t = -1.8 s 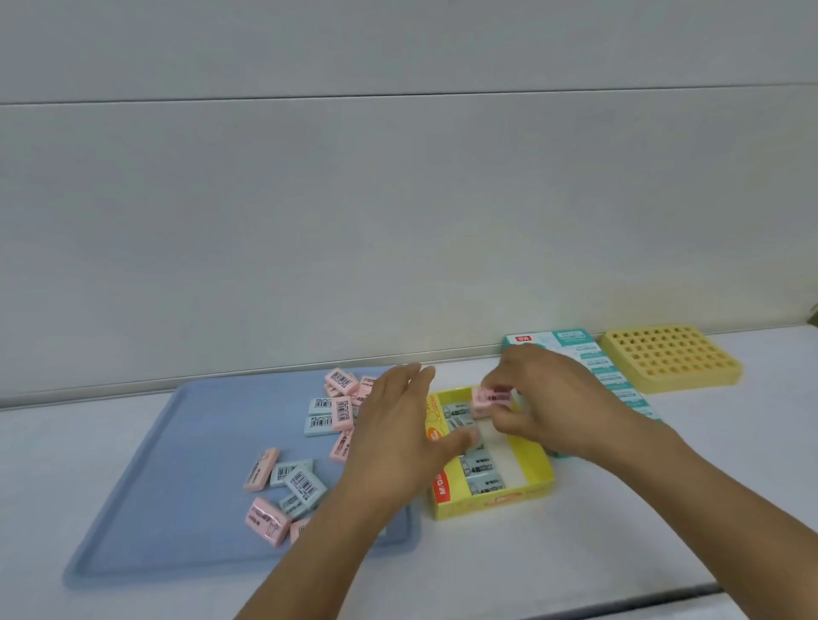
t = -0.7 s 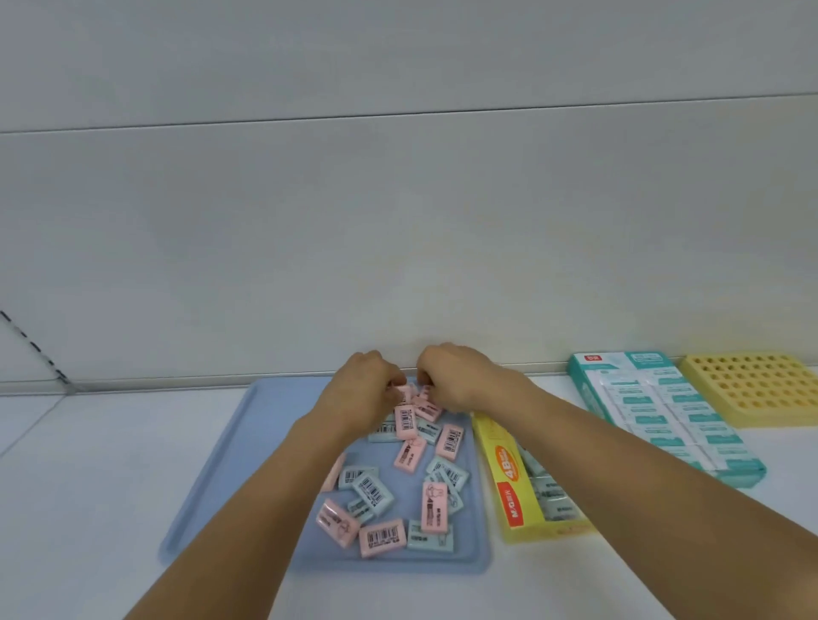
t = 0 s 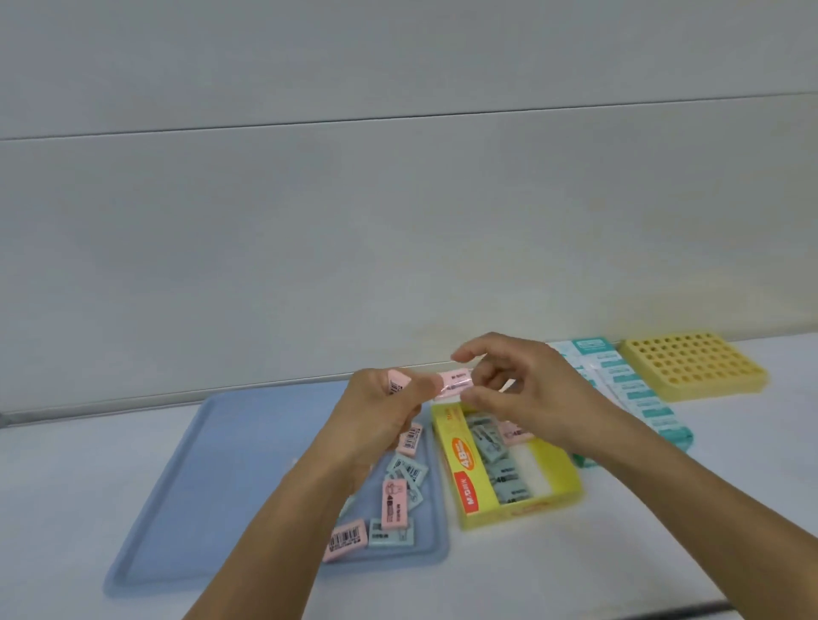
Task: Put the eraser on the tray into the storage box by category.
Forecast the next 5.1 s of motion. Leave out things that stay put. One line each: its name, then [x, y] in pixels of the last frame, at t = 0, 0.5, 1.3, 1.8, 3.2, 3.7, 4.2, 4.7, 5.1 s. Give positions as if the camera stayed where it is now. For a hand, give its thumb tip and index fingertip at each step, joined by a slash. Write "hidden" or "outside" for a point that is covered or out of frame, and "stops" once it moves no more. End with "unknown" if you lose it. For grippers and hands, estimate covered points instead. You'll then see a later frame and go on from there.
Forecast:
pink eraser: [454, 382] [528, 449] hidden hidden [519, 451] hidden hidden hidden hidden
pink eraser: [399, 381] [451, 421] [493, 394] [498, 421] [528, 472] [532, 464] stops
pink eraser: [382, 410] [382, 410] [382, 410] [382, 410] [382, 410] [378, 411] [374, 412] [400, 405] [530, 438]
pink eraser: [363, 424] [363, 424] [363, 424] [363, 424] [363, 424] [353, 423] [343, 422] hidden hidden
left hand: [437, 374]/[446, 390] [500, 454]/[460, 405] [491, 405]/[494, 398] [482, 418]/[480, 406] [505, 479]/[460, 393] [427, 420]/[420, 382] [353, 424]/[342, 413] [386, 383]/[391, 418] [510, 430]/[498, 427]
right hand: [464, 392]/[458, 369] [520, 440]/[515, 425] [480, 403]/[478, 401] [503, 435]/[499, 414] [528, 465]/[528, 465] [503, 441]/[514, 449] [381, 405]/[393, 398] [397, 406]/[397, 397] [523, 443]/[519, 430]

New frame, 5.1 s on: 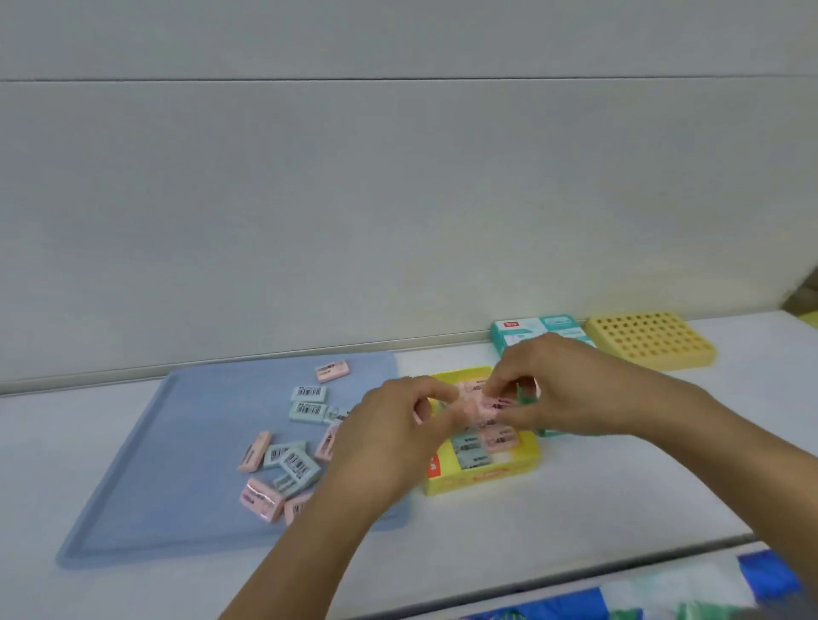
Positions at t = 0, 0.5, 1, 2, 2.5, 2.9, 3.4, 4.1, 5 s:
pink eraser: [492, 407] [503, 451] [498, 455] [507, 453] stops
pink eraser: hidden hidden hidden [423, 412] [485, 396] stops
light blue eraser: [337, 415] [337, 415] [337, 415] [337, 415] [337, 415] [337, 415] [337, 415] hidden [434, 342]
light blue eraser: [309, 394] [309, 394] [309, 394] [309, 394] [309, 394] [309, 394] [309, 394] [309, 394] [311, 374]
left hand: [473, 399]/[463, 397] [465, 427]/[457, 406] [465, 428]/[458, 405] [386, 338]/[435, 349] [444, 404]/[421, 359] [461, 437]/[423, 369] [460, 438]/[423, 368] [428, 415]/[408, 368] [328, 366]/[335, 384]
right hand: [486, 412]/[483, 400] [505, 449]/[493, 441] [500, 438]/[492, 441] [434, 406]/[452, 392] [481, 398]/[480, 398] [438, 402]/[437, 388] [455, 421]/[434, 399] [448, 389]/[447, 394] [445, 343]/[444, 342]

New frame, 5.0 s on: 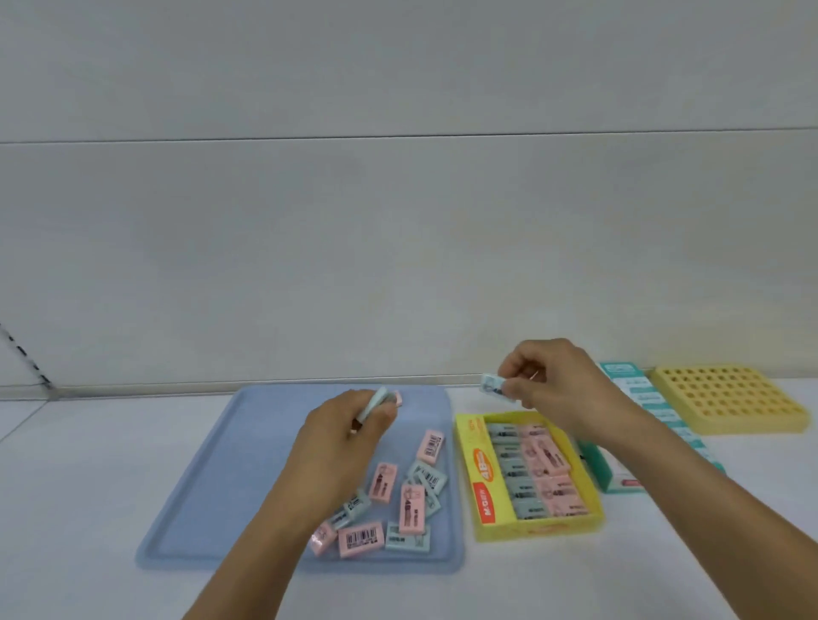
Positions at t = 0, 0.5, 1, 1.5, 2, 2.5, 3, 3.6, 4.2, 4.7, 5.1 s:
light blue eraser: [495, 384] [505, 432] hidden hidden hidden [500, 429] stops
light blue eraser: [372, 405] [452, 442] [466, 411] [494, 414] [503, 415] [508, 463] hidden hidden hidden [506, 446] [506, 446]
light blue eraser: [365, 442] [365, 442] [365, 442] [365, 442] [365, 442] [365, 442] [356, 445] [333, 462] [394, 446] [424, 452] [448, 456]
light blue eraser: [427, 477] [427, 477] [427, 477] [427, 477] [427, 477] [427, 477] [427, 477] [432, 465] [461, 433] [526, 490] [518, 486]
left hand: [388, 399]/[393, 417] [473, 439]/[476, 461] [457, 407]/[474, 436] [479, 398]/[500, 425] [473, 395]/[499, 428] [507, 483]/[473, 405] [357, 444]/[360, 431] [350, 417]/[351, 428] [440, 423]/[447, 426] [509, 494]/[470, 437] [452, 405]/[470, 412]
right hand: [502, 385]/[502, 384] [504, 456]/[496, 435] [473, 406]/[463, 393] [502, 401]/[502, 408] [504, 431]/[506, 406] [510, 470]/[510, 466] [429, 432]/[412, 430] [428, 485]/[423, 449] [467, 449]/[467, 417] [529, 496]/[534, 482] [511, 488]/[515, 486]

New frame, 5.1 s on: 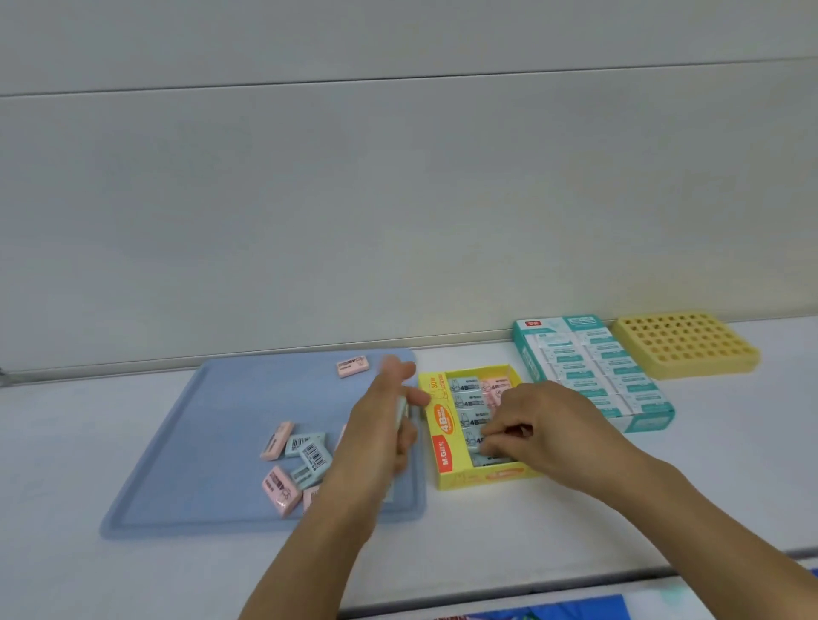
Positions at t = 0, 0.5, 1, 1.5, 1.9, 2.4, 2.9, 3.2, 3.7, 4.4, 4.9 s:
light blue eraser: [401, 409] [418, 410] [443, 392] [490, 450] stops
light blue eraser: [481, 436] [479, 429] [477, 423] [476, 416] stops
pink eraser: [397, 401] [397, 401] [397, 401] [397, 401] [397, 401] [397, 401] [397, 401] [397, 401] [397, 401] [388, 408] [383, 357]
pink eraser: [353, 366] [353, 366] [353, 366] [353, 366] [353, 366] [353, 366] [353, 366] [353, 366] [353, 366] [355, 367] [321, 384]
left hand: [404, 359]/[429, 368] [352, 332]/[424, 355] [426, 385]/[443, 361] [481, 463]/[488, 430] [481, 453]/[496, 428] [511, 468]/[509, 423] [512, 465]/[527, 428] [509, 464]/[523, 433] [504, 464]/[516, 430] [365, 369]/[360, 372] [332, 357]/[347, 360]
right hand: [472, 437]/[477, 436] [415, 392]/[431, 393] [447, 408]/[436, 390] [490, 459]/[484, 444] [489, 449]/[493, 451] [524, 375]/[518, 390] [489, 396]/[514, 385] [490, 392]/[507, 383] [490, 382]/[486, 372] [401, 393]/[379, 404] [393, 338]/[397, 366]

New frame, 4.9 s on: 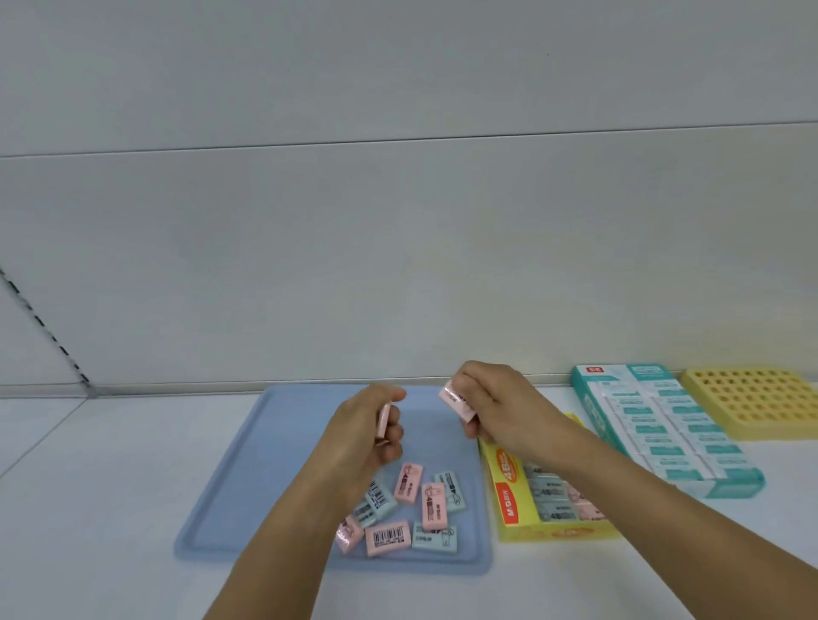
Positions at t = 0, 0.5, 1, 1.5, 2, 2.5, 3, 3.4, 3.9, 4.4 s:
pink eraser: [458, 401] [504, 397] [535, 413] [564, 440] [566, 454] [561, 450] hidden hidden hidden [565, 446]
pink eraser: [383, 421] [448, 417] [479, 414] [497, 439] [492, 437] [482, 423] [530, 408] [551, 418] [590, 456] [569, 465]
left hand: [395, 394]/[409, 398] [488, 400]/[497, 419] [519, 401]/[531, 419] [535, 449]/[518, 426] [536, 453]/[518, 426] [529, 428]/[507, 400] [491, 369]/[533, 377] [529, 410]/[533, 400] [548, 450]/[542, 416] [550, 481]/[541, 447]
right hand: [457, 379]/[460, 408] [510, 416]/[506, 384] [536, 402]/[528, 397] [550, 441]/[532, 398] [551, 462]/[548, 440] [554, 438]/[557, 443] [522, 417]/[519, 408] [557, 404]/[547, 406] [577, 456]/[570, 429] [554, 462]/[551, 454]

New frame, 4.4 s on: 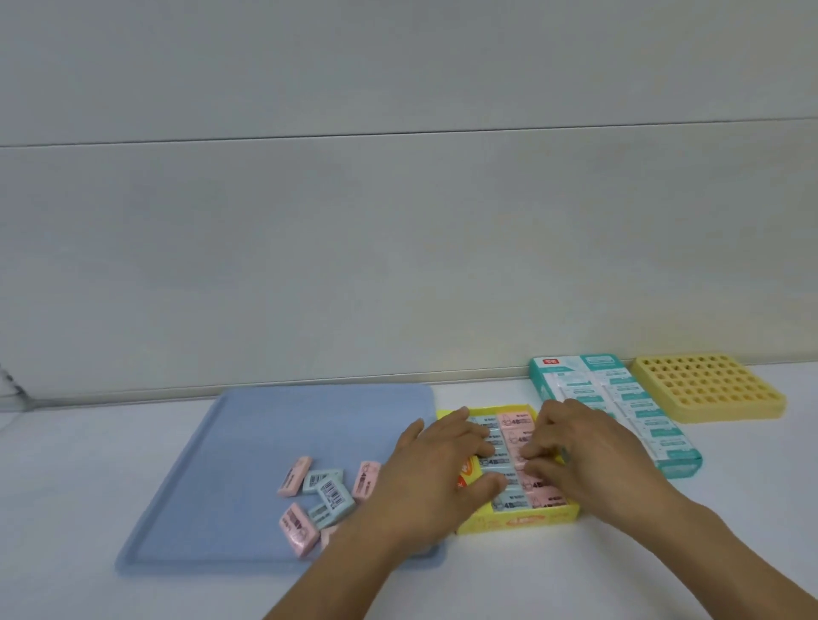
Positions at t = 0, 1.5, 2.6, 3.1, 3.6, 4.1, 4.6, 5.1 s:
pink eraser: [366, 481] [413, 428] [545, 477] [536, 476] [537, 473] [538, 470] [538, 470] hidden
pink eraser: [295, 476] [352, 421] hidden [454, 438] [490, 425] [544, 495] [546, 492] hidden
left hand: [505, 470]/[499, 438] [401, 395]/[398, 437] [471, 393]/[489, 412] [500, 414]/[487, 410] [444, 368]/[495, 385] [536, 500]/[539, 492] [530, 502]/[554, 490] [518, 515]/[547, 480]
right hand: [510, 452]/[509, 445] [404, 410]/[404, 385] [520, 483]/[524, 462] [524, 468]/[530, 472] [483, 434]/[480, 420] [547, 491]/[535, 483] [562, 475]/[546, 488] [536, 499]/[508, 445]

